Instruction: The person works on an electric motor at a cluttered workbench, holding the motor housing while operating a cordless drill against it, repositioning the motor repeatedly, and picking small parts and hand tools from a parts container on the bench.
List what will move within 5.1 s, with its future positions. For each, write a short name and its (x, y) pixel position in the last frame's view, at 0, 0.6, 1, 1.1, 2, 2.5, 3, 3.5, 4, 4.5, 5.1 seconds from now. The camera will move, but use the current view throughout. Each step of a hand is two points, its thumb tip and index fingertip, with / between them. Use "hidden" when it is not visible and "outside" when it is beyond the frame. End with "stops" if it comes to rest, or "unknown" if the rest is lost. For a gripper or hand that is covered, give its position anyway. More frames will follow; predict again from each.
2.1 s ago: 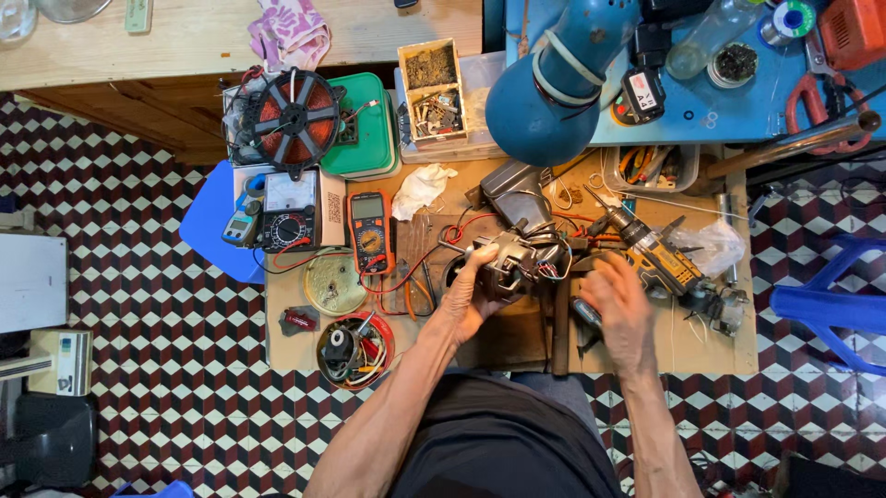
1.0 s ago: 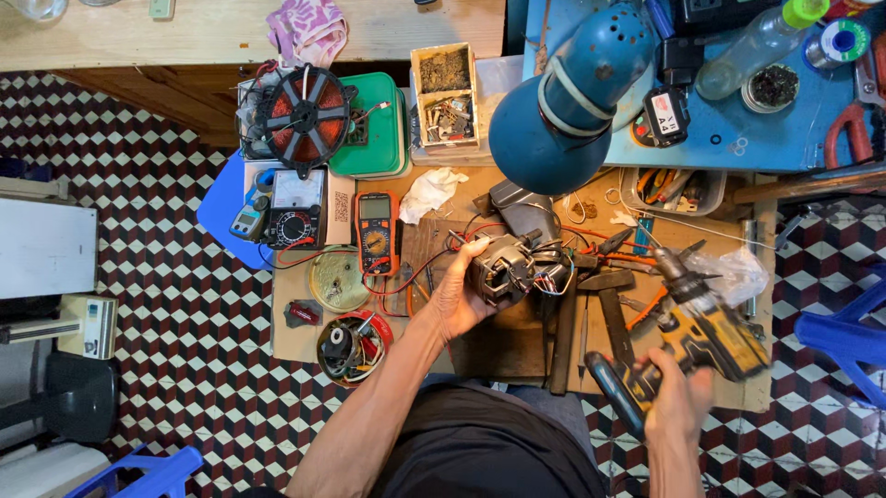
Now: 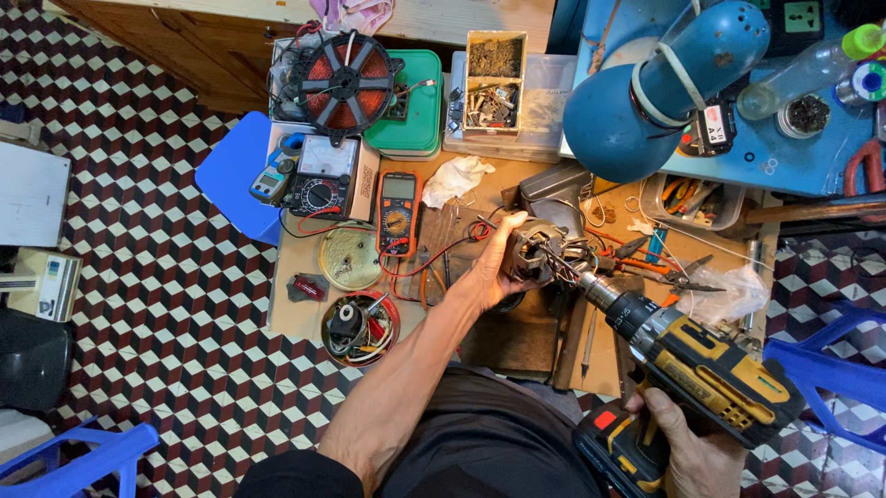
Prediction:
yellow and black cordless drill: (699, 373) (693, 359) (696, 357) (695, 358) (675, 364) (676, 366) (675, 365) (670, 362) (668, 364) (668, 369) (695, 396)
right hand: (650, 391)/(673, 358) (645, 380)/(662, 351) (649, 379)/(664, 349) (646, 378)/(663, 350) (626, 382)/(632, 364) (617, 377)/(622, 362) (615, 377)/(617, 364) (610, 373)/(612, 365) (612, 377)/(616, 363) (621, 384)/(627, 364) (646, 411)/(644, 409)

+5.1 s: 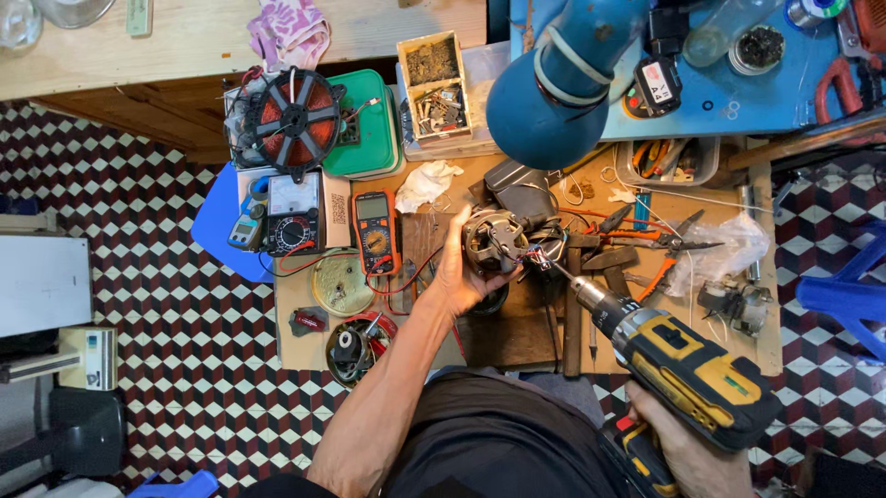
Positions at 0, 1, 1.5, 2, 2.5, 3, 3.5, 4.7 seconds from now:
yellow and black cordless drill: (684, 371) (646, 351) (649, 354) (641, 349) (636, 332) (630, 339) (626, 341) (672, 389)
right hand: (637, 394)/(636, 392) (609, 405)/(601, 378) (616, 407)/(603, 379) (611, 395)/(597, 374) (608, 369)/(608, 349) (601, 373)/(602, 346) (597, 377)/(597, 353) (622, 400)/(626, 367)

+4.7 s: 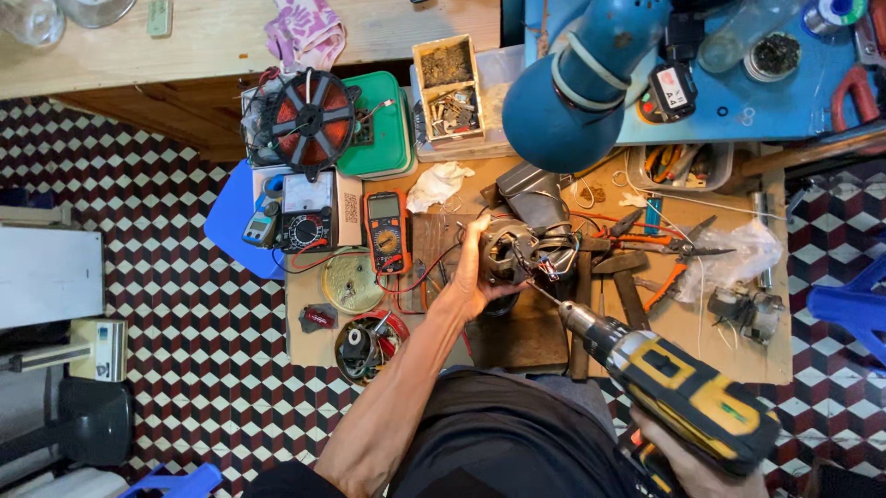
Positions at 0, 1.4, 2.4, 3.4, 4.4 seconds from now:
electric motor with wires: (508, 253) (511, 255) (514, 269) (494, 275) (477, 274)
yellow and black cordless drill: (677, 390) (662, 342) (840, 428) (665, 263) (665, 263)
left hand: (482, 216)/(517, 230) (487, 224)/(519, 236) (514, 274)/(496, 258) (477, 270)/(472, 266) (445, 225)/(447, 230)
right hand: (627, 399)/(632, 367) (603, 361)/(600, 338) (755, 419)/(767, 394) (632, 293)/(656, 276) (466, 307)/(479, 245)

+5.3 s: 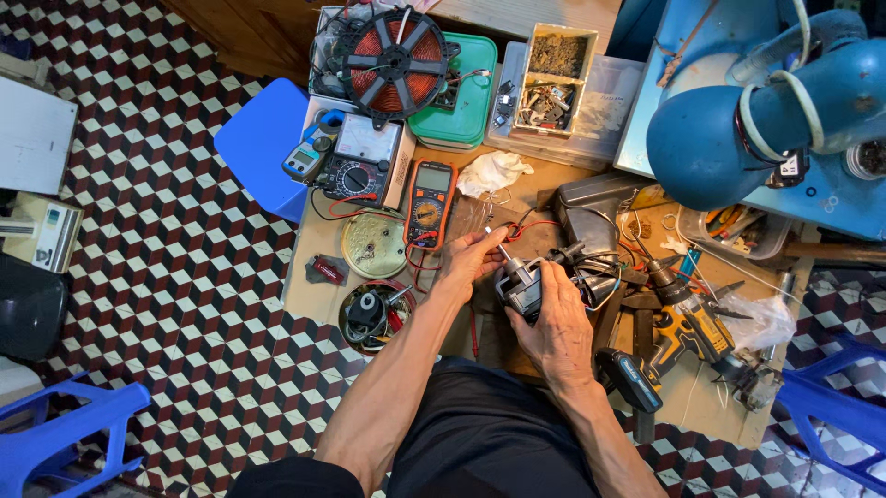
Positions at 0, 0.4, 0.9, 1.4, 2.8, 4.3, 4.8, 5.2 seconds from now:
electric motor with wires: (526, 288) (532, 292) (544, 294) (548, 296) (545, 295) stops
yellow and black cordless drill: (689, 320) (689, 320) (689, 327) (747, 444) (664, 435) (665, 421) (659, 410) (654, 407)
left hand: (504, 231)/(500, 237) (534, 300)/(503, 251) (561, 321)/(540, 262) (566, 317)/(547, 268) (565, 314)/(542, 272) (562, 314)/(542, 272) stops
right hand: (508, 311)/(545, 256) (669, 356)/(694, 362) (649, 331)/(656, 333) (713, 451)/(703, 414) (628, 435)/(621, 405) (612, 420)/(612, 406) (604, 409)/(603, 399) (602, 412)/(602, 398)

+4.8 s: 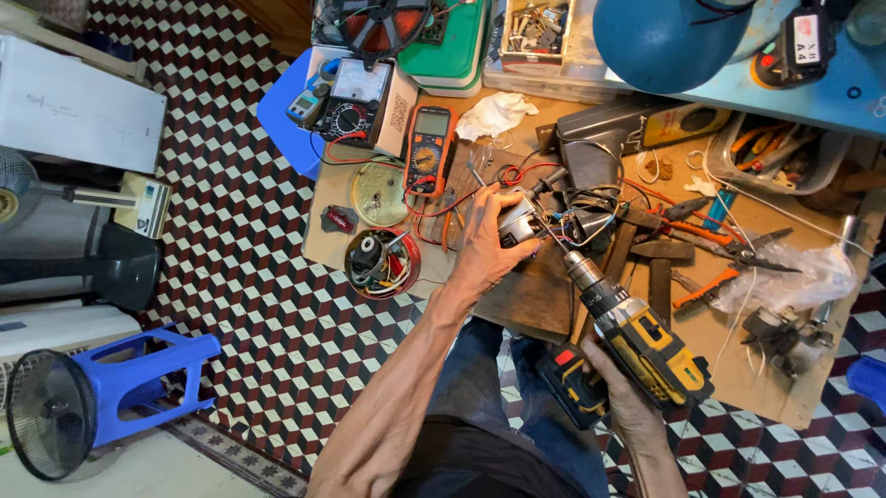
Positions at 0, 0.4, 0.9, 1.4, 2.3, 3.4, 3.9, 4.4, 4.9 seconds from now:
electric motor with wires: (518, 221) (518, 222) (523, 223) (523, 221) (524, 215) (509, 221) (532, 225) (567, 195) (513, 235)
yellow and black cordless drill: (644, 346) (643, 346) (657, 346) (654, 342) (674, 332) (728, 374) (760, 445) (703, 481) outside
left hand: (538, 245)/(516, 196) (537, 246)/(514, 198) (539, 247)/(524, 192) (542, 241)/(523, 190) (543, 238)/(520, 188) (474, 265)/(456, 209) (490, 229)/(551, 207) (560, 233)/(575, 168) (510, 271)/(522, 201)
right hand: (585, 346)/(588, 337) (586, 351)/(591, 340) (608, 353)/(613, 324) (609, 340)/(602, 333) (640, 334)/(625, 323) (692, 376)/(675, 351) (716, 428)/(716, 397) (672, 455)/(682, 430) (632, 481)/(626, 457)

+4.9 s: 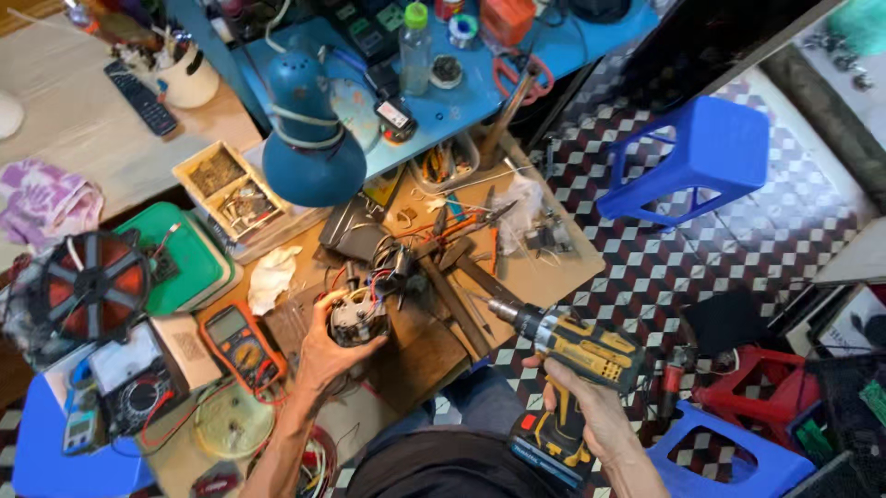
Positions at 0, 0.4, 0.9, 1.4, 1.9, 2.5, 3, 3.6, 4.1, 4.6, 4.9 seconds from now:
electric motor with wires: (357, 318) (371, 304) (356, 287) (343, 277) stops
yellow and black cordless drill: (579, 349) (548, 323) (484, 209) (463, 198) (438, 205) (438, 204) (442, 200) (436, 201) (410, 197) (418, 195) (427, 190)
left hand: (380, 341)/(341, 294) (395, 333)/(359, 279) (398, 315)/(313, 296) (370, 285)/(308, 270) (370, 287)/(308, 272) (368, 287)/(306, 273) (373, 289)/(307, 272) (373, 289)/(305, 270) (369, 290)/(309, 274) stops
right hand: (555, 366)/(543, 360) (522, 357)/(510, 359) (485, 252)/(487, 249) (469, 247)/(476, 242) (446, 251)/(450, 242) (447, 254)/(452, 250) (447, 250)/(447, 244) (447, 248)/(450, 243) (430, 243)/(430, 228) (447, 238)/(441, 222) (459, 226)/(434, 220)

